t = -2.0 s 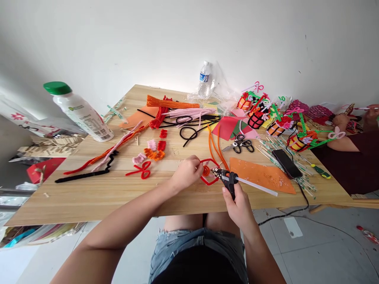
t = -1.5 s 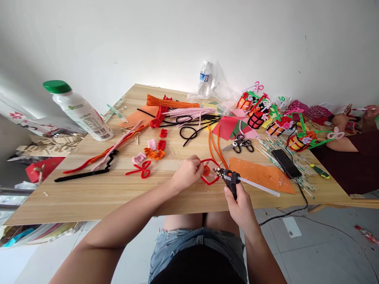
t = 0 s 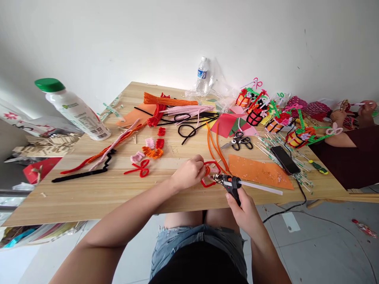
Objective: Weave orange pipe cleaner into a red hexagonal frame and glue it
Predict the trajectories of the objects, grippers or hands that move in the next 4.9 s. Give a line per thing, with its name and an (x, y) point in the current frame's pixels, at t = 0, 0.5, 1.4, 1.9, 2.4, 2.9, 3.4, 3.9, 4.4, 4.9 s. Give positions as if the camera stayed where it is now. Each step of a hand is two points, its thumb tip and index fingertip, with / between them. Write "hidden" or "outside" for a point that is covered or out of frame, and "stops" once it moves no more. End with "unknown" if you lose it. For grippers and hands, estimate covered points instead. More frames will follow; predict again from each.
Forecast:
black hot glue gun: (230, 183) (225, 182) (226, 184) (220, 178) (220, 178) (219, 180) (224, 176) (222, 174) stops
red hexagonal pipe cleaner frame: (210, 173) (209, 174) (207, 175) (203, 173) stops
left hand: (204, 166)/(202, 174) (205, 166)/(202, 174) (202, 168)/(199, 176) (198, 166)/(193, 174) (198, 166)/(192, 174) (199, 167)/(192, 175) (196, 165)/(190, 174) stops
right hand: (228, 193)/(226, 186) (222, 190)/(218, 188) (222, 193)/(218, 187) (216, 187)/(212, 181) (215, 187)/(212, 177) (215, 190)/(212, 186) (218, 185)/(213, 182) (217, 182)/(213, 175) (216, 182)/(214, 173) (216, 182)/(214, 171)

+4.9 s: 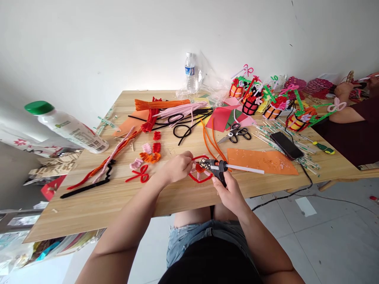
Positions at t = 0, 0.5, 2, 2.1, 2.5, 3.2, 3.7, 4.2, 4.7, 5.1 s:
black hot glue gun: (217, 167) (217, 168) (264, 161) stops
long orange pipe cleaner: (210, 144) (210, 144) (210, 144) (210, 144) (210, 144) (221, 121) (249, 141) (238, 149) (236, 165) (237, 169)
right hand: (214, 177)/(212, 166) (213, 177)/(211, 168) (263, 165)/(265, 170) (263, 165)/(265, 170) (225, 147)/(225, 150) (222, 132)/(221, 132) (236, 161)/(233, 162) (228, 150)/(219, 149) (215, 159)/(211, 160) (214, 159)/(212, 163)

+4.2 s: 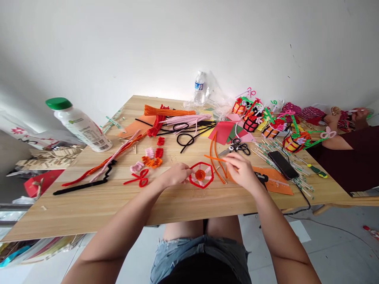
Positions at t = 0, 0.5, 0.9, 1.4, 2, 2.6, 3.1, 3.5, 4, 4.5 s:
long orange pipe cleaner: (240, 165) (237, 179) (237, 183) (240, 186) (248, 180) (246, 180) (244, 183) (242, 186) (245, 187) (239, 193)
left hand: (190, 173)/(191, 179) (189, 173)/(190, 179) (189, 173)/(190, 180) (190, 172)/(189, 181) (191, 172)/(189, 181) (194, 173)/(202, 161) (196, 168)/(202, 165) (196, 168)/(196, 170) stops
right hand: (229, 163)/(221, 161) (215, 171)/(211, 172) (214, 171)/(212, 174) (214, 171)/(211, 174) (206, 178)/(210, 175) (211, 172)/(210, 173) (206, 175)/(207, 175) (208, 173)/(207, 173) stops

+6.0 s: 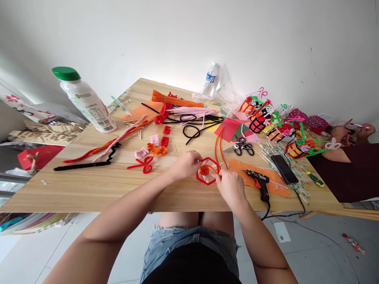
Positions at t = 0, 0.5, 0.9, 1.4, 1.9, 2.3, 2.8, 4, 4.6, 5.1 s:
long orange pipe cleaner: (234, 193) (236, 195) (235, 201) (232, 206) stops
right hand: (217, 174)/(219, 176) (218, 173)/(219, 174) (214, 175)/(214, 178) (214, 179)/(213, 180) (214, 177)/(213, 178) (214, 178)/(211, 180) (213, 179)/(211, 180) (210, 180)/(208, 179) (209, 180)/(206, 182) (208, 181)/(206, 183)

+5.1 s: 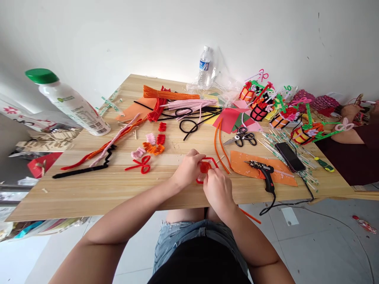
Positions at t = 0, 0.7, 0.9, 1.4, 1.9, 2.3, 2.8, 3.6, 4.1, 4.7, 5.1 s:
long orange pipe cleaner: (234, 202) (237, 200) (237, 197) (239, 194) (240, 193) (239, 193) (236, 194) (236, 194) (240, 197) stops
left hand: (199, 162)/(207, 159) (200, 159)/(199, 163) (201, 156)/(200, 161) (195, 143)/(189, 152) (187, 130)/(185, 148) (204, 150)/(204, 151) (199, 157)/(201, 156) (197, 161)/(204, 159) (200, 164)/(209, 156) stops
right hand: (209, 175)/(207, 177) (209, 171)/(209, 169) (210, 169)/(209, 167) (210, 167)/(209, 165) (210, 166)/(209, 165) (209, 167)/(208, 162) (210, 166)/(206, 163) (208, 166)/(206, 167) (207, 168)/(206, 168) (207, 168)/(204, 169) (207, 169)/(205, 170)

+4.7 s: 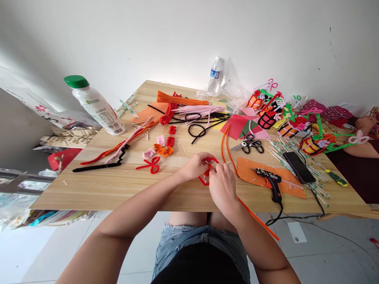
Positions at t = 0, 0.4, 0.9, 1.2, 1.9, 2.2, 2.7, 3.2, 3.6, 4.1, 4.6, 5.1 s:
red hexagonal pipe cleaner frame: (208, 171) (208, 171) (210, 172) (208, 171) (200, 173) (202, 171) stops
long orange pipe cleaner: (245, 205) (247, 207) (244, 209) (239, 206) (236, 204) (235, 204) (233, 202) (232, 202) (231, 202) (231, 202) (232, 199) (234, 198)
left hand: (205, 167)/(215, 162) (205, 168)/(214, 163) (204, 169)/(214, 162) (202, 168)/(211, 159) (202, 165)/(212, 163) (205, 161)/(211, 161) (202, 164)/(208, 165) (201, 169)/(207, 165) (202, 168)/(205, 165) (204, 164)/(204, 165) (207, 156)/(207, 164) (208, 156)/(203, 165)
right hand: (213, 173)/(210, 173) (213, 174)/(211, 175) (221, 183)/(214, 178) (218, 182)/(210, 177) (211, 176)/(207, 176) (215, 176)/(208, 177) (212, 178)/(206, 178) (210, 178)/(204, 180) (210, 180)/(202, 181) (213, 182)/(202, 181) (213, 179)/(203, 179) (210, 176)/(204, 179)

